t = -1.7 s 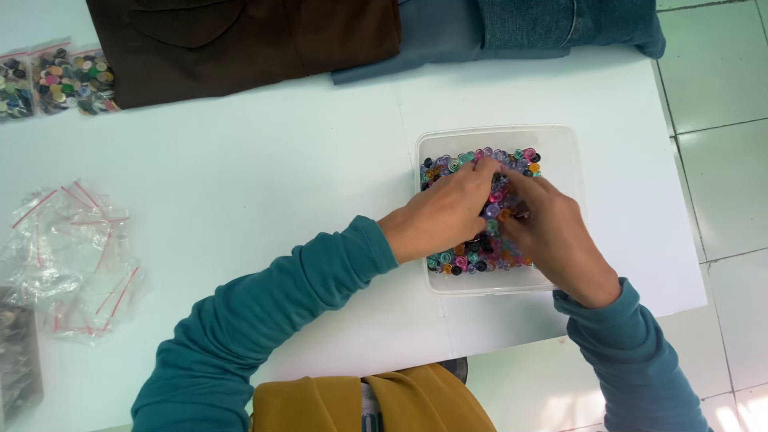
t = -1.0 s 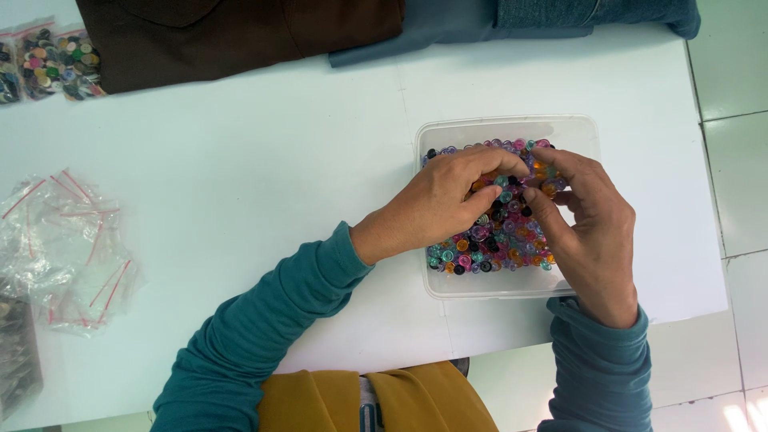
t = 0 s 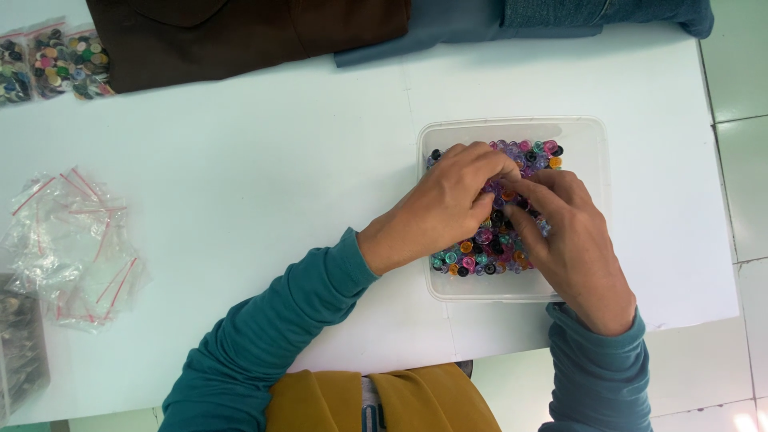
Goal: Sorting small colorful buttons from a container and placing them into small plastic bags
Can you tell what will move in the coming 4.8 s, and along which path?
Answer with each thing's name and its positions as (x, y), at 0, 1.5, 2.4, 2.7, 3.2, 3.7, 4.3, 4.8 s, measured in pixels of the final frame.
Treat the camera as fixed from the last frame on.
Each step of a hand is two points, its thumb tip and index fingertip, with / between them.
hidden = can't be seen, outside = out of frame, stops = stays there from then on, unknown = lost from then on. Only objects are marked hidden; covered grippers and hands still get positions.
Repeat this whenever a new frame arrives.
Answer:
translucent purple button: hidden hidden hidden hidden hidden hidden (276, 233) (296, 231)
translucent purple button: hidden hidden hidden hidden hidden hidden (469, 182) (316, 225)
left hand: (486, 195)/(513, 179) (278, 226)/(282, 199) (260, 217)/(267, 197) (351, 206)/(370, 192) (488, 160)/(488, 170) (495, 163)/(491, 163) (264, 244)/(247, 239) (288, 239)/(275, 232)
right hand: (512, 210)/(509, 179) (300, 225)/(295, 214) (297, 223)/(291, 206) (392, 237)/(388, 220) (524, 186)/(525, 173) (523, 183)/(523, 172) (452, 196)/(467, 187) (298, 237)/(300, 227)

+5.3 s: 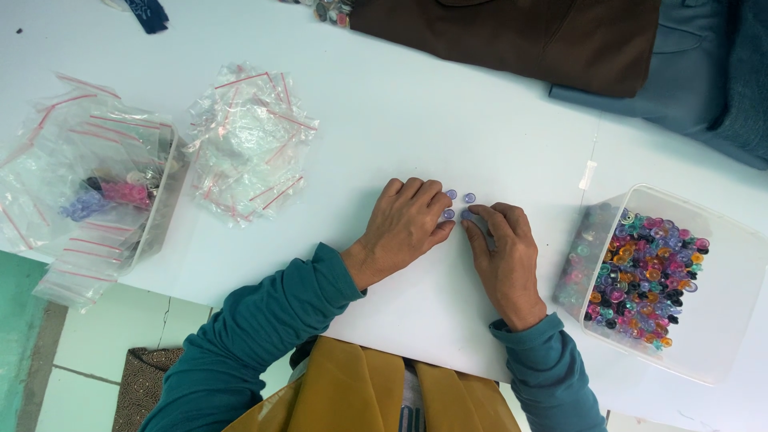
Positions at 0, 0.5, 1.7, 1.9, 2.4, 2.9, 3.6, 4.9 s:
translucent purple button: hidden hidden hidden hidden (487, 212) (435, 235) (444, 232) (444, 232)
translucent purple button: hidden hidden hidden hidden (604, 257) (465, 237) (461, 235) (459, 235)
left hand: (450, 220)/(445, 206) (490, 230)/(497, 212) (629, 225)/(631, 231) (647, 226)/(654, 233) (502, 220)/(493, 214) (437, 240)/(434, 233) (445, 248)/(439, 232) (645, 226)/(650, 234)
right hand: (471, 219)/(474, 208) (504, 241)/(507, 228) (657, 265)/(654, 256) (660, 265)/(660, 257) (615, 274)/(624, 262) (472, 245)/(470, 236) (473, 247)/(476, 236) (681, 265)/(681, 249)

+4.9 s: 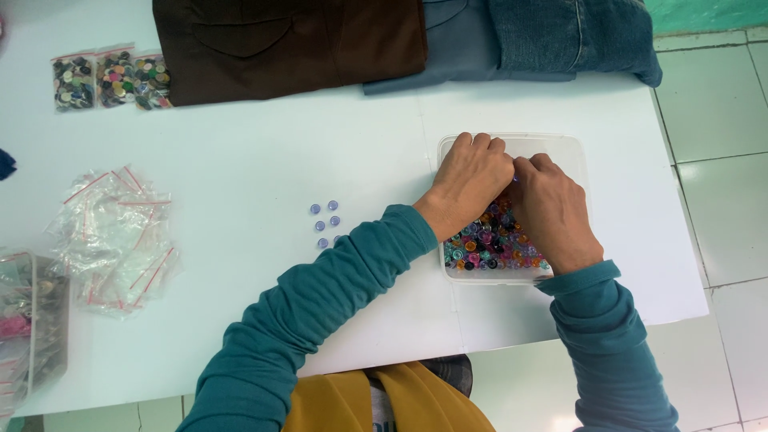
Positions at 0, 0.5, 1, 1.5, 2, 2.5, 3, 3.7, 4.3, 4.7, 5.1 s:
translucent purple button: hidden hidden (327, 241) (323, 266) stops
translucent purple button: hidden hidden (389, 240) (347, 259) hidden hidden hidden hidden (345, 259) stops
left hand: (488, 167)/(489, 173) (491, 169)/(491, 166) (325, 252)/(309, 240) (318, 274)/(309, 263) (320, 257)/(315, 246) (470, 186)/(477, 198) (509, 167)/(509, 168) (495, 158)/(497, 159) (297, 203)/(290, 191) (306, 199)/(300, 191) (280, 202)/(274, 195)
right hand: (519, 188)/(514, 175) (516, 180)/(516, 171) (380, 252)/(382, 239) (340, 265)/(340, 257) (348, 270)/(340, 258) (542, 183)/(539, 170) (526, 185)/(524, 176) (522, 169)/(526, 164) (321, 208)/(316, 200) (325, 196)/(324, 187) (304, 202)/(301, 191)

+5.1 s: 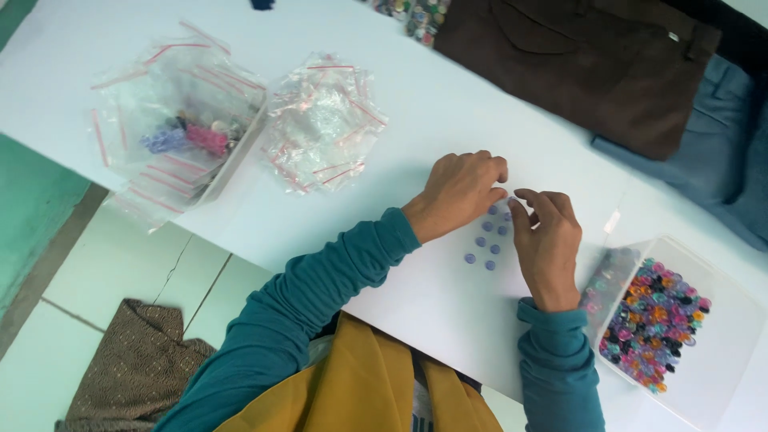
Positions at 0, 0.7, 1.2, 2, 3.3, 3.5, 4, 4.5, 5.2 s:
small clear zip bag: hidden (318, 167) (320, 181) (512, 176) (500, 201) (494, 186) (488, 177) (489, 182) (494, 200)
left hand: (498, 191)/(498, 182) (302, 185)/(300, 175) (288, 182)/(318, 208) (514, 180)/(507, 183) (504, 227)/(520, 184) (499, 208)/(511, 165) (494, 199)/(505, 154) (493, 205)/(507, 160) (502, 224)/(518, 180)
right hand: (515, 204)/(520, 194) (333, 171)/(337, 144) (338, 175)/(338, 171) (536, 212)/(550, 194) (506, 214)/(504, 214) (538, 204)/(533, 196) (501, 198)/(508, 189) (520, 194)/(527, 180) (516, 198)/(522, 182)

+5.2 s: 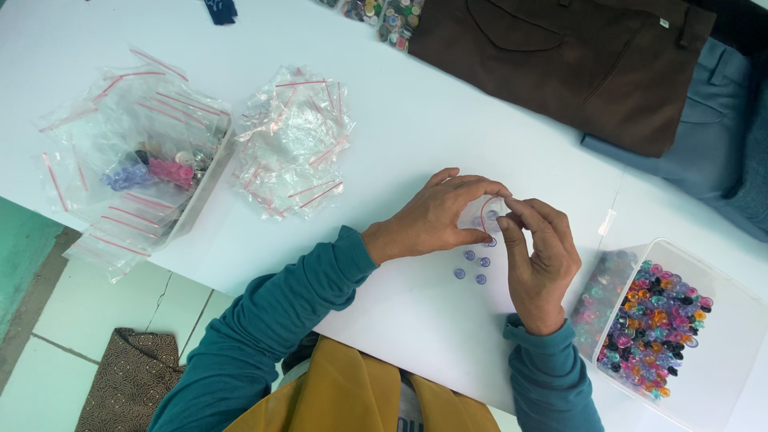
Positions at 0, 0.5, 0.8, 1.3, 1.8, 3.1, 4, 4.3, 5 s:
translucent purple button: (491, 242) (491, 242) (491, 242) (491, 242) (491, 242) (496, 222) hidden hidden hidden
translucent purple button: (485, 262) (485, 262) (485, 262) (485, 262) (485, 262) (485, 262) (485, 262) (485, 262) (498, 253)
small clear zip bag: (482, 215) (470, 181) (477, 188) (478, 199) (480, 204) (478, 197) (483, 211) stops
left hand: (493, 240)/(506, 193) (480, 206)/(486, 155) (485, 214)/(494, 163) (487, 224)/(498, 176) (488, 231)/(503, 182) (485, 222)/(498, 173) (486, 237)/(503, 189) stops
right hand: (504, 215)/(510, 199) (489, 227)/(498, 213) (482, 223)/(486, 212) (512, 211)/(520, 197) (506, 213)/(512, 198) (495, 228)/(496, 213) (508, 223)/(510, 207) (512, 218)/(515, 200) (480, 265)/(477, 247)

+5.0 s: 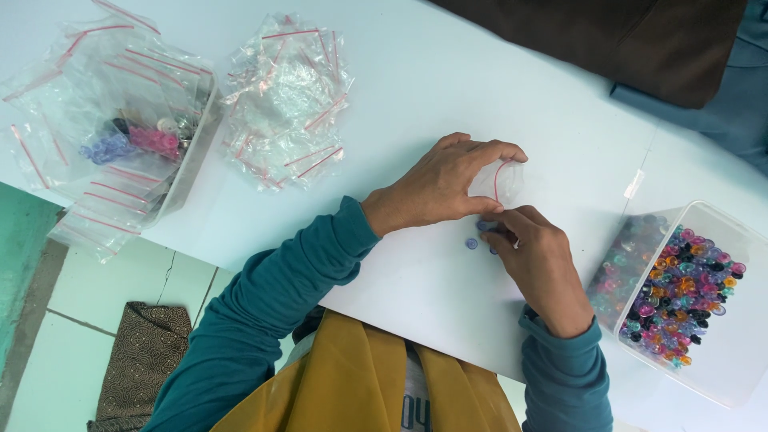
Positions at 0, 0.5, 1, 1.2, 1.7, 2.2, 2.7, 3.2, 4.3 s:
translucent purple button: (510, 222) (521, 215) (514, 193) hidden hidden hidden hidden hidden hidden
translucent purple button: (472, 242) (472, 242) (472, 242) (472, 242) (472, 242) (436, 254) hidden hidden hidden
translucent purple button: (493, 250) (493, 250) (493, 250) (493, 250) (493, 250) (510, 235) (531, 217) hidden hidden
left hand: (498, 210)/(519, 158) (497, 213)/(519, 162) (499, 219)/(522, 168) (500, 221)/(523, 169) (498, 216)/(521, 167) (495, 217)/(520, 168) (500, 222)/(521, 171) (498, 223)/(523, 175) (502, 132)/(536, 148)
right hand: (491, 237)/(488, 218) (520, 224)/(529, 213) (522, 212)/(531, 195) (528, 210)/(538, 190) (524, 234)/(532, 213) (438, 262)/(435, 247) (527, 224)/(537, 207) (522, 210)/(531, 193) (497, 187)/(497, 183)

